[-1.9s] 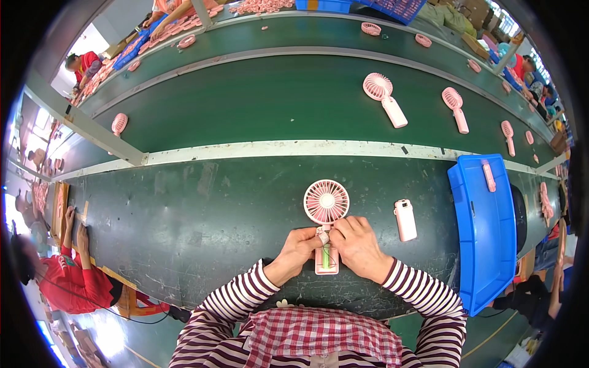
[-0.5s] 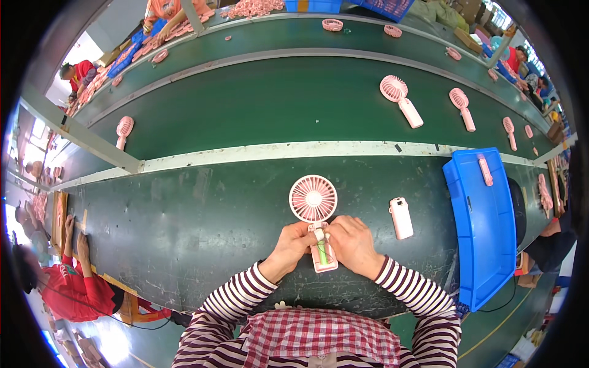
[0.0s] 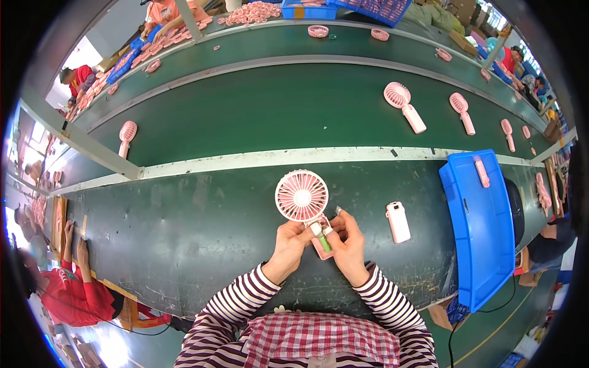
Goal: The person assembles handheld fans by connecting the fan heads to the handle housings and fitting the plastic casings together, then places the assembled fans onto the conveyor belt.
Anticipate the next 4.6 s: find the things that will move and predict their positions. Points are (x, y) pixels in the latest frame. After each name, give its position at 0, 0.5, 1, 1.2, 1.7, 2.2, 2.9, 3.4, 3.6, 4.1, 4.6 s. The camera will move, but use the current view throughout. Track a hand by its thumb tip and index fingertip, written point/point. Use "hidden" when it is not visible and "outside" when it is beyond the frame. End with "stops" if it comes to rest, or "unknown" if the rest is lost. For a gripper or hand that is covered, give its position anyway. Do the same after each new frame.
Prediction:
pink handheld fan: (309, 214) (300, 203) (296, 203) (307, 210) (312, 220) (311, 228) (309, 229) (308, 227) (309, 227) (310, 229) (305, 223)
pink fan handle cover: (398, 222) (398, 222) (398, 222) (398, 222) (399, 219) (384, 225) (328, 251) (319, 249) stops
left hand: (316, 226)/(321, 218) (308, 213)/(314, 205) (303, 211)/(311, 207) (312, 220)/(319, 216) (316, 232)/(322, 228) (317, 241)/(323, 236) (309, 228)/(325, 235) (308, 227)/(324, 233) (314, 231)/(324, 236) (320, 231)/(325, 234) (312, 227)/(320, 228)
right hand: (332, 230)/(338, 211) (321, 251)/(345, 213) (319, 263)/(318, 237) (328, 261)/(321, 246) (398, 227)/(412, 206) (385, 234)/(396, 212) (334, 262)/(342, 240) (325, 261)/(332, 238) (324, 261)/(330, 239) (320, 265)/(329, 242) (315, 272)/(333, 246)

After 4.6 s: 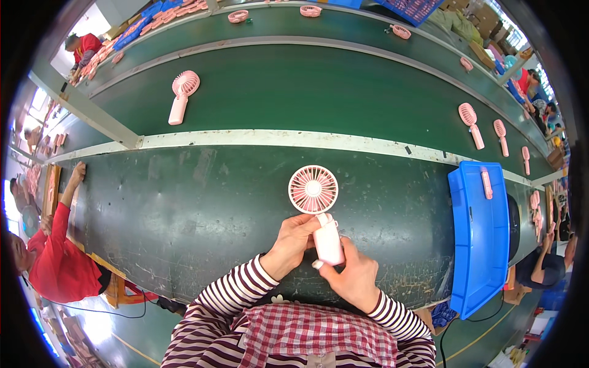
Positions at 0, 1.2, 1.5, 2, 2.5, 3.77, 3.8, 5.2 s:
pink handheld fan: (319, 213) (335, 210) (325, 194) (324, 76) (496, 145) stops
pink fan handle cover: (328, 242) (341, 238) (327, 226) (317, 91) (497, 161) stops
left hand: (323, 216)/(329, 218) (339, 234)/(344, 216) (332, 202)/(341, 191) (288, 103)/(276, 85) (341, 170)/(344, 166) unknown
right hand: (320, 264)/(341, 238) (332, 244)/(331, 232) (333, 220)/(325, 214) (315, 211)/(321, 200) (319, 208)/(321, 203) (320, 215)/(319, 207) stops

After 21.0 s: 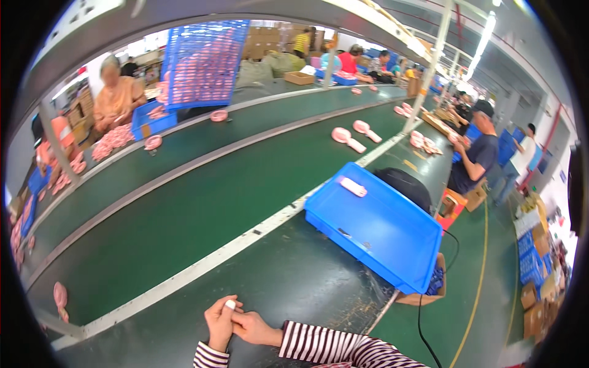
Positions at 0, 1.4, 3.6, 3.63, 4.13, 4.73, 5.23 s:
pink fan handle cover: (352, 187) (356, 189) (223, 319) stops
left hand: (231, 303)/(236, 298) (231, 298)/(235, 295) (294, 334)/(295, 331) (294, 335)/(295, 331) (295, 331)/(295, 328) (299, 337)/(300, 329) (281, 330)/(284, 324)
right hand: (230, 324)/(229, 320) (357, 202)/(356, 193) outside outside outside outside unknown

